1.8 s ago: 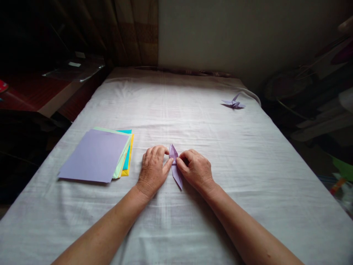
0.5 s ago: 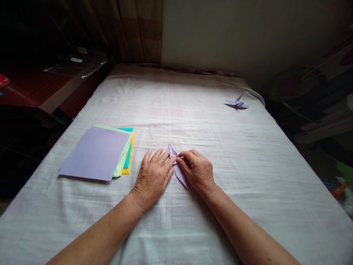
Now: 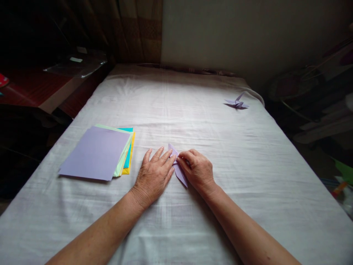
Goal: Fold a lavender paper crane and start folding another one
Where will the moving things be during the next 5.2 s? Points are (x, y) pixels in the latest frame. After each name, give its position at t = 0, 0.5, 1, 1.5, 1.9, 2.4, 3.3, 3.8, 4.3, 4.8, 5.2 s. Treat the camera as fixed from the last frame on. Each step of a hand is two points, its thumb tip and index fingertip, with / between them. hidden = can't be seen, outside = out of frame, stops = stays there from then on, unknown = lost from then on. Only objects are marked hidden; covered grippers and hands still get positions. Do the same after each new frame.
partly folded lavender paper: (177, 165) (177, 165) (176, 164) (177, 164) (177, 164) (177, 165) (179, 166) (184, 153) (186, 162) (175, 170) (174, 173)
left hand: (172, 168)/(177, 157) (174, 159)/(175, 157) (174, 161)/(174, 157) (172, 161)/(174, 156) (171, 160)/(174, 156) (174, 159)/(175, 154) (173, 160)/(175, 153) (177, 155)/(173, 154) (184, 163)/(182, 160) (171, 170)/(173, 169) (169, 179)/(171, 177)
right hand: (179, 157)/(179, 159) (178, 159)/(178, 159) (179, 160)/(179, 160) (180, 158)/(179, 158) (186, 158)/(181, 157) (189, 162)/(183, 161) (189, 162)/(183, 160) (197, 157)/(195, 145) (192, 166)/(188, 165) (180, 173)/(174, 172) (179, 180)/(173, 178)

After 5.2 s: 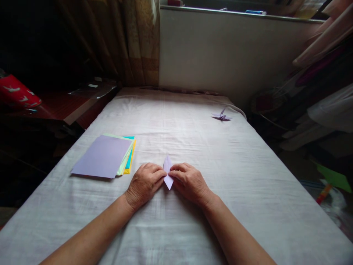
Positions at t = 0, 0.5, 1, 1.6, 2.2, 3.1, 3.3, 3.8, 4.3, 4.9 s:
partly folded lavender paper: (168, 173) (169, 165) stops
left hand: (164, 177)/(166, 177) (166, 172)/(163, 174) (165, 168)/(164, 166) (167, 170)/(165, 166) (166, 170)/(165, 167) (165, 170)/(167, 164) stops
right hand: (172, 179)/(167, 177) (171, 170)/(171, 174) (171, 167)/(173, 171) (171, 167)/(173, 170) (171, 168)/(173, 169) (170, 168)/(170, 166) (171, 168)/(170, 165) (170, 167)/(169, 165) (170, 168)/(170, 166) (170, 171)/(170, 167)

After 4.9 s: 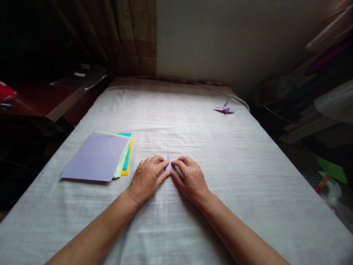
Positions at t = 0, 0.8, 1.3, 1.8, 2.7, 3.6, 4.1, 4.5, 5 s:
partly folded lavender paper: (169, 166) (170, 165) (170, 166) (170, 164) (171, 176) (175, 170) (173, 172) (170, 171) (168, 170)
left hand: (167, 172)/(170, 163) (164, 171)/(171, 164) (165, 173)/(169, 166) (167, 170)/(169, 164) (170, 171)/(171, 170) (174, 174)/(173, 178) (170, 174)/(167, 181) (165, 168)/(165, 167) (166, 170)/(166, 166)
right hand: (172, 170)/(172, 165) (176, 171)/(172, 165) (174, 174)/(171, 165) (174, 169)/(171, 165) (178, 173)/(175, 173) (181, 165)/(179, 167) (180, 168)/(179, 163) (175, 175)/(173, 165) (174, 174)/(173, 167)

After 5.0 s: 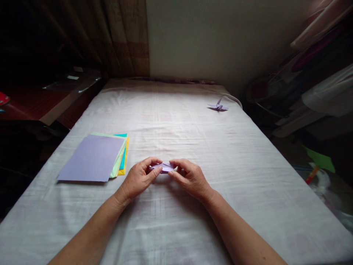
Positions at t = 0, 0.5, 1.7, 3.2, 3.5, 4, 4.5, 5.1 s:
partly folded lavender paper: (164, 168) (163, 171) (163, 171) (164, 166) (166, 167) (163, 168) (168, 166) (172, 165)
left hand: (161, 169)/(161, 165) (162, 172)/(164, 167) (160, 172)/(163, 170) (168, 181)/(172, 169) (165, 186)/(167, 170) (164, 187)/(164, 170) (166, 181)/(167, 169) (171, 185)/(172, 167)
right hand: (170, 172)/(169, 165) (171, 169)/(168, 168) (172, 170)/(169, 172) (172, 170)/(168, 158) (169, 178)/(167, 161) (163, 183)/(162, 164) (172, 180)/(171, 162) (176, 174)/(176, 157)

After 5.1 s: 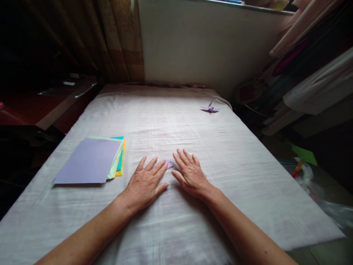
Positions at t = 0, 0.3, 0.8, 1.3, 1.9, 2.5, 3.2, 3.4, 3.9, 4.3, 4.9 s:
partly folded lavender paper: (168, 164) (168, 165) (168, 164) (163, 164) (165, 166) (165, 169) (166, 172) (165, 170) stops
left hand: (168, 183)/(169, 166) (167, 181)/(169, 167) (167, 179)/(170, 167) (155, 172)/(160, 162) (159, 175)/(162, 172) (159, 174)/(165, 170) (162, 173)/(164, 168) (160, 167)/(162, 168) (159, 164)/(159, 163) (159, 164)/(159, 159) (160, 165)/(159, 166)
right hand: (172, 172)/(172, 156) (167, 176)/(168, 160) (169, 181)/(170, 163) (173, 175)/(170, 160) (169, 171)/(165, 165) (170, 170)/(164, 169) (170, 165)/(165, 166) (169, 162)/(165, 164) (168, 162)/(165, 159) (168, 161)/(165, 157) (167, 162)/(165, 163)

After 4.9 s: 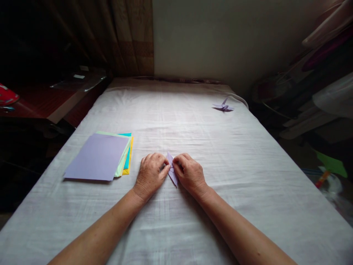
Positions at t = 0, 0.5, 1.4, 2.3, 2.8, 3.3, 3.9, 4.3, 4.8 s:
partly folded lavender paper: (172, 169) (172, 170) (172, 170) (171, 168) (172, 169) (169, 169) (164, 171) (165, 173) (167, 175)
left hand: (168, 166)/(167, 166) (168, 166)/(168, 165) (169, 172)/(171, 163) (167, 175)/(172, 166) (166, 176)/(172, 166) (166, 177)/(170, 167) (160, 169)/(160, 164) (160, 171)/(162, 160) (162, 176)/(169, 169)
right hand: (176, 163)/(173, 164) (174, 164)/(172, 165) (175, 171)/(171, 163) (177, 171)/(172, 165) (180, 172)/(173, 166) (177, 175)/(167, 165) (172, 179)/(166, 163) (172, 168)/(169, 156) (175, 173)/(168, 165)

